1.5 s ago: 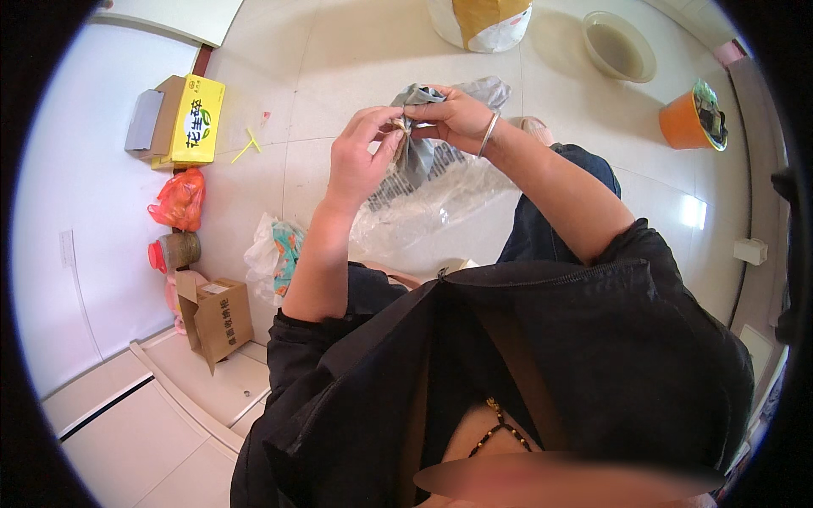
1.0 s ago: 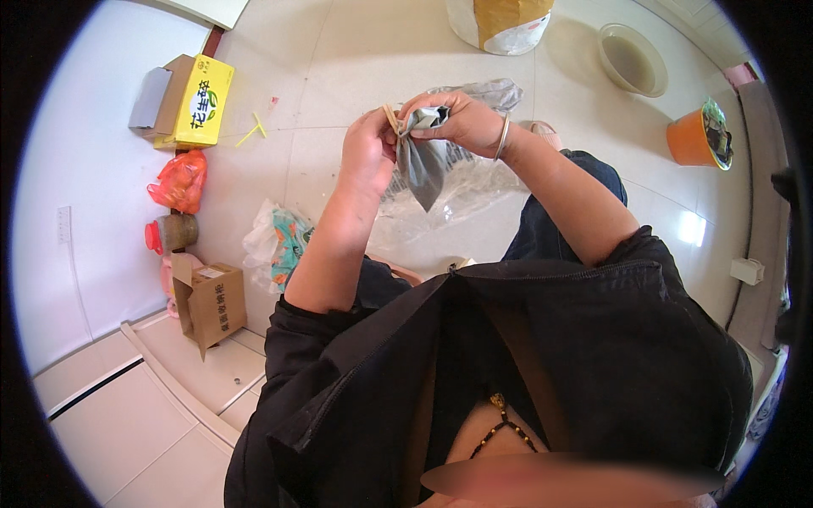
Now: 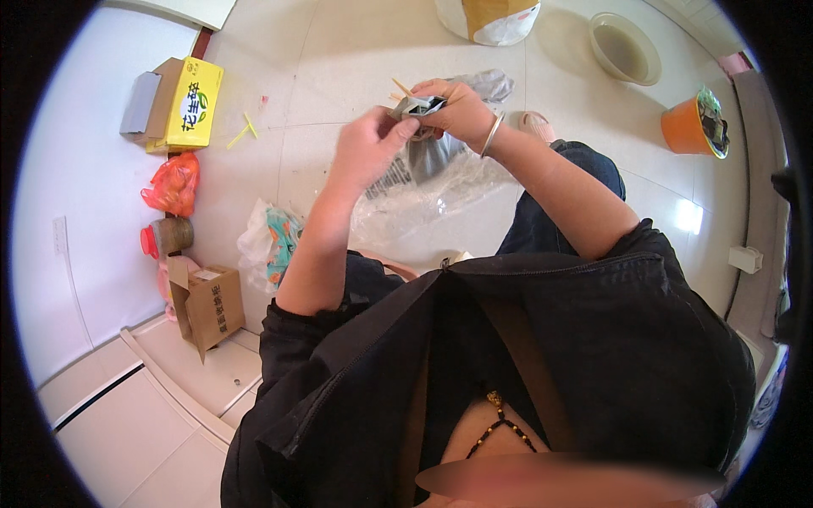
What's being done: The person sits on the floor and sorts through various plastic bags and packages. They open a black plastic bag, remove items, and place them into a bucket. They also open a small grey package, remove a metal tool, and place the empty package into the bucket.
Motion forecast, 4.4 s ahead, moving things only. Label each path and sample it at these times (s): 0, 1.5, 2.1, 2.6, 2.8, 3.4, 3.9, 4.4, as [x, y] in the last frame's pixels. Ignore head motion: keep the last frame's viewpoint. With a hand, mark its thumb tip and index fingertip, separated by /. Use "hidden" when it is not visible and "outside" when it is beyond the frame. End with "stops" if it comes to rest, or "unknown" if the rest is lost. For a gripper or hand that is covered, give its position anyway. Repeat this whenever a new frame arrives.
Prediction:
small grey plastic mailer bag: [427, 140] [386, 137] [402, 135] [405, 157] [405, 152] [409, 141] [438, 196] [399, 195]
tan tie string: [404, 90] [383, 91] [431, 73] hidden hidden hidden [418, 134] [399, 155]
left hand: [401, 119]/[392, 119] [350, 106]/[358, 111] [381, 127]/[375, 126] [377, 137]/[374, 134] [375, 144]/[374, 137] [424, 151]/[425, 149] [432, 186]/[431, 177] [436, 161]/[434, 149]
right hand: [407, 114]/[404, 104] [414, 103]/[419, 98] [413, 116]/[405, 104] [425, 149]/[430, 141] [432, 134]/[439, 132] [416, 145]/[429, 143] [406, 166]/[419, 161] [394, 194]/[402, 183]

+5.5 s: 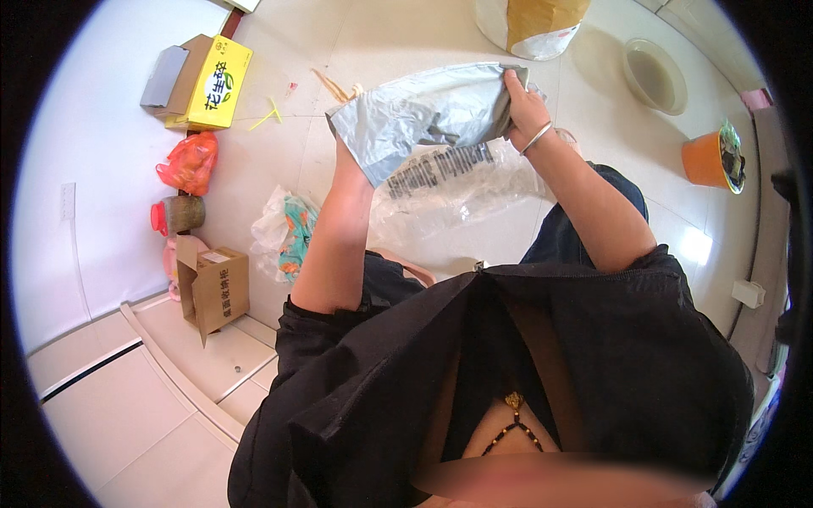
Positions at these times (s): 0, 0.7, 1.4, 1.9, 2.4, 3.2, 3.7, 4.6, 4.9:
small grey plastic mailer bag: [429, 112] [443, 112] [425, 146] [434, 178] stops
tan tie string: [337, 89] [375, 69] hidden hidden hidden hidden hidden hidden hidden
bundle of metal tent stakes: hidden [344, 111] [381, 114] [357, 115] [356, 120] [367, 114] [379, 112] stops
left hand: [395, 105]/[397, 98] [342, 102]/[346, 97] [396, 103]/[399, 105] [323, 86]/[330, 89] [320, 94]/[323, 98] [363, 90]/[352, 89] [369, 91]/[382, 93] stops
right hand: [507, 69]/[495, 79] [507, 80]/[491, 85] [443, 166]/[425, 136] [435, 171]/[429, 161] [435, 170]/[430, 163] [435, 166]/[429, 162] [433, 163]/[427, 160] [433, 169]/[429, 166] [432, 171]/[431, 169]

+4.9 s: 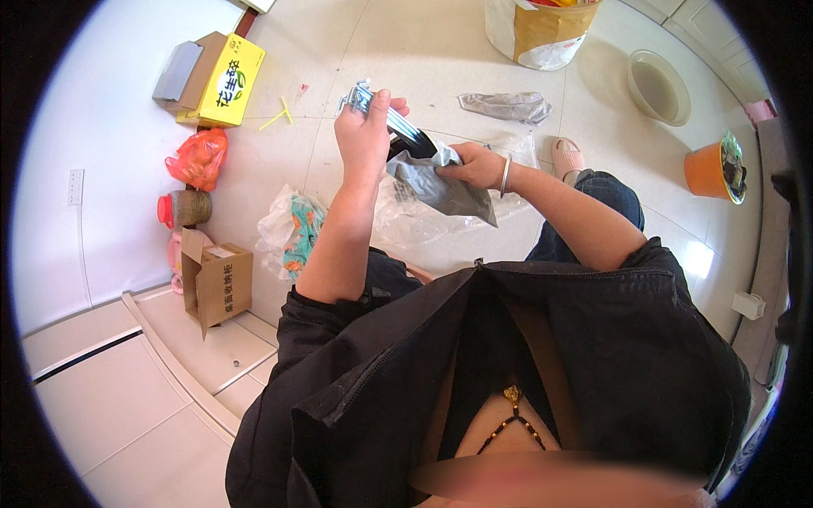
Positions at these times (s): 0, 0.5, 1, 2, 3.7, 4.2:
small grey plastic mailer bag: [440, 182] [435, 180] [433, 181] [438, 163] [468, 157] [445, 175]
bundle of metal tent stakes: [391, 117] [356, 122] [340, 127] [327, 138] [473, 195] [478, 191]
left hand: [384, 92]/[387, 98] [315, 90]/[328, 100] [277, 105]/[297, 107] [267, 99]/[290, 113] [512, 199]/[499, 192] [513, 196]/[502, 190]
right hand: [437, 173]/[437, 171] [435, 170]/[433, 171] [435, 171]/[439, 177] [444, 155]/[441, 151] [460, 191]/[454, 187] [455, 197]/[450, 191]

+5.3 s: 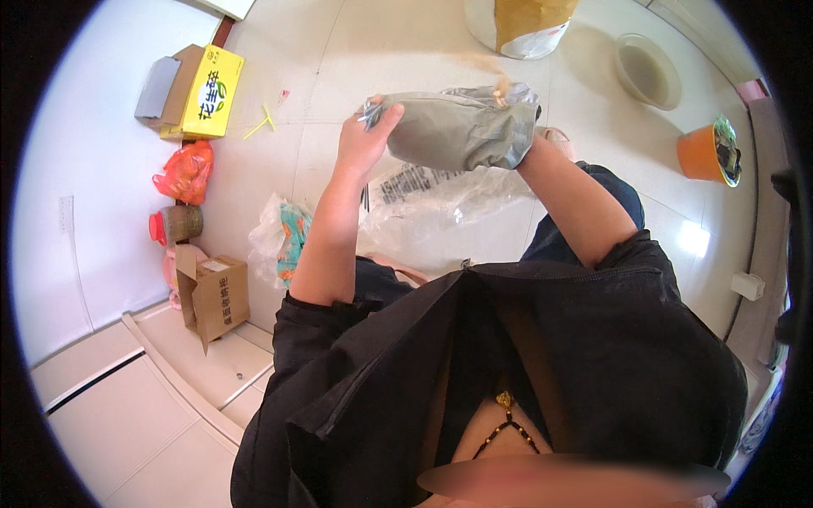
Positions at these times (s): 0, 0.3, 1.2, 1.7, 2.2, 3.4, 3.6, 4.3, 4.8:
small grey plastic mailer bag: [455, 131] [458, 134] [399, 116] [405, 111] [422, 103] [424, 135] [427, 137] [426, 135] [439, 158]
tan tie string: [495, 83] [492, 94] [436, 40] [426, 37] [429, 59] [442, 82] [441, 81] [437, 75] [410, 101]
bundle of metal tent stakes: [368, 133] [366, 137] [287, 127] [306, 125] [397, 125] [385, 125] [386, 124] [373, 148] [350, 138]
bundle of cords with black tensioners: hidden hidden [495, 86] [488, 78] [456, 98] [434, 119] [428, 124] hidden hidden
left hand: [405, 109]/[395, 106] [400, 113]/[394, 113] [308, 116]/[312, 118] [327, 113]/[330, 113] [426, 112]/[419, 115] [404, 124]/[409, 124] [404, 124]/[408, 126] [382, 113]/[378, 116] [291, 103]/[306, 134]
right hand: [448, 128]/[440, 121] [454, 121]/[441, 113] [481, 64]/[467, 65] [487, 56]/[467, 56] [463, 75]/[441, 80] [435, 91]/[415, 112] [435, 118]/[427, 108] [438, 106]/[450, 109] [428, 133]/[439, 129]

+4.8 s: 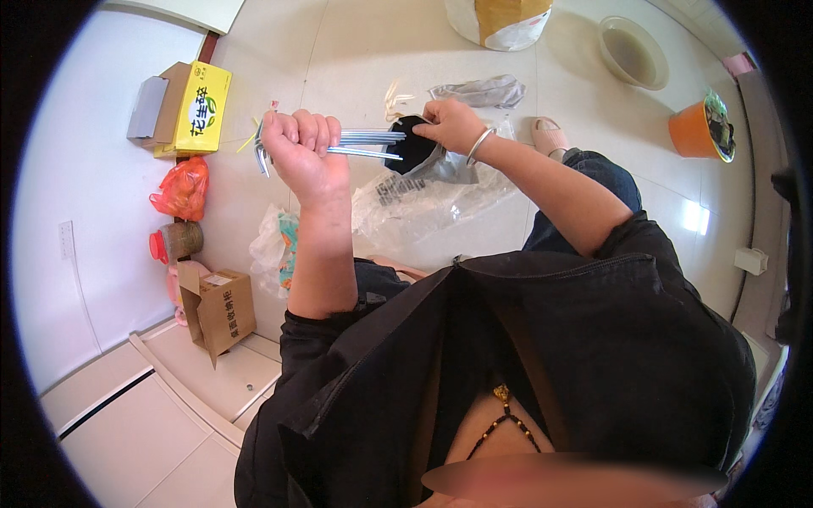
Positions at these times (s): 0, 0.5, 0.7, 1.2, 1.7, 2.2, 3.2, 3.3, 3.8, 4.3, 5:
small grey plastic mailer bag: [429, 155] [427, 165] [440, 151] [432, 133] [433, 137] [428, 140] [386, 162] [392, 164] [407, 126] [408, 134] [437, 123]
tan tie string: [396, 100] [398, 105] [393, 106] [383, 109] [379, 109] [377, 114] [388, 141] [368, 135] [347, 119] [332, 113] [422, 121]
bundle of metal tent stakes: [337, 142] [386, 134] [396, 134] hidden hidden hidden hidden hidden hidden hidden hidden
left hand: [276, 112]/[293, 141] [408, 120]/[396, 126] [418, 131]/[402, 116] [381, 128]/[373, 116] [402, 145]/[398, 127] [366, 115]/[369, 106] [372, 128]/[374, 148] [356, 123]/[360, 140] [320, 115]/[324, 129] [301, 107]/[307, 110] [435, 136]/[416, 113]
right hand: [416, 130]/[428, 126] [408, 126]/[415, 129] [414, 112]/[418, 115] [416, 112]/[424, 115] [418, 102]/[427, 109] [419, 109]/[427, 111] [396, 151]/[389, 141] [403, 142]/[398, 137] [426, 126]/[429, 125] [421, 126]/[427, 124] [430, 93]/[414, 97]

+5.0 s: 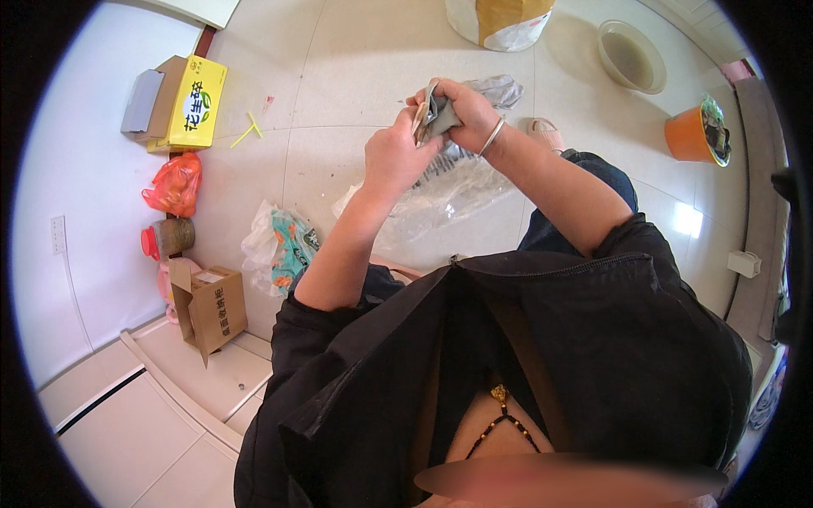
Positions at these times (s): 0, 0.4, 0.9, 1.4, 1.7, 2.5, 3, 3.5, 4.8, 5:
small grey plastic mailer bag: [437, 119] [415, 125] [446, 160] [394, 194] [407, 121] [423, 174] [451, 215] [512, 307] [506, 246] [497, 247]
tan tie string: [422, 117] [381, 124] [412, 131] [406, 154] [428, 119] [391, 139] [422, 144] [536, 250] [628, 238] [633, 251]
left hand: [434, 133]/[416, 109] [395, 108]/[395, 111] [353, 110]/[382, 116] [415, 125]/[419, 140] [388, 125]/[389, 139] [377, 114]/[377, 134] [413, 124]/[423, 140] [544, 223]/[525, 228] [596, 305]/[604, 300] [585, 303]/[597, 294]
right hand: [431, 89]/[415, 92] [404, 132]/[399, 119] [410, 118]/[411, 129] [408, 197]/[407, 195] [410, 134]/[418, 137] [402, 153]/[394, 144] [450, 175]/[428, 172] [551, 276]/[536, 275] [619, 231]/[601, 230] [610, 246]/[604, 242]

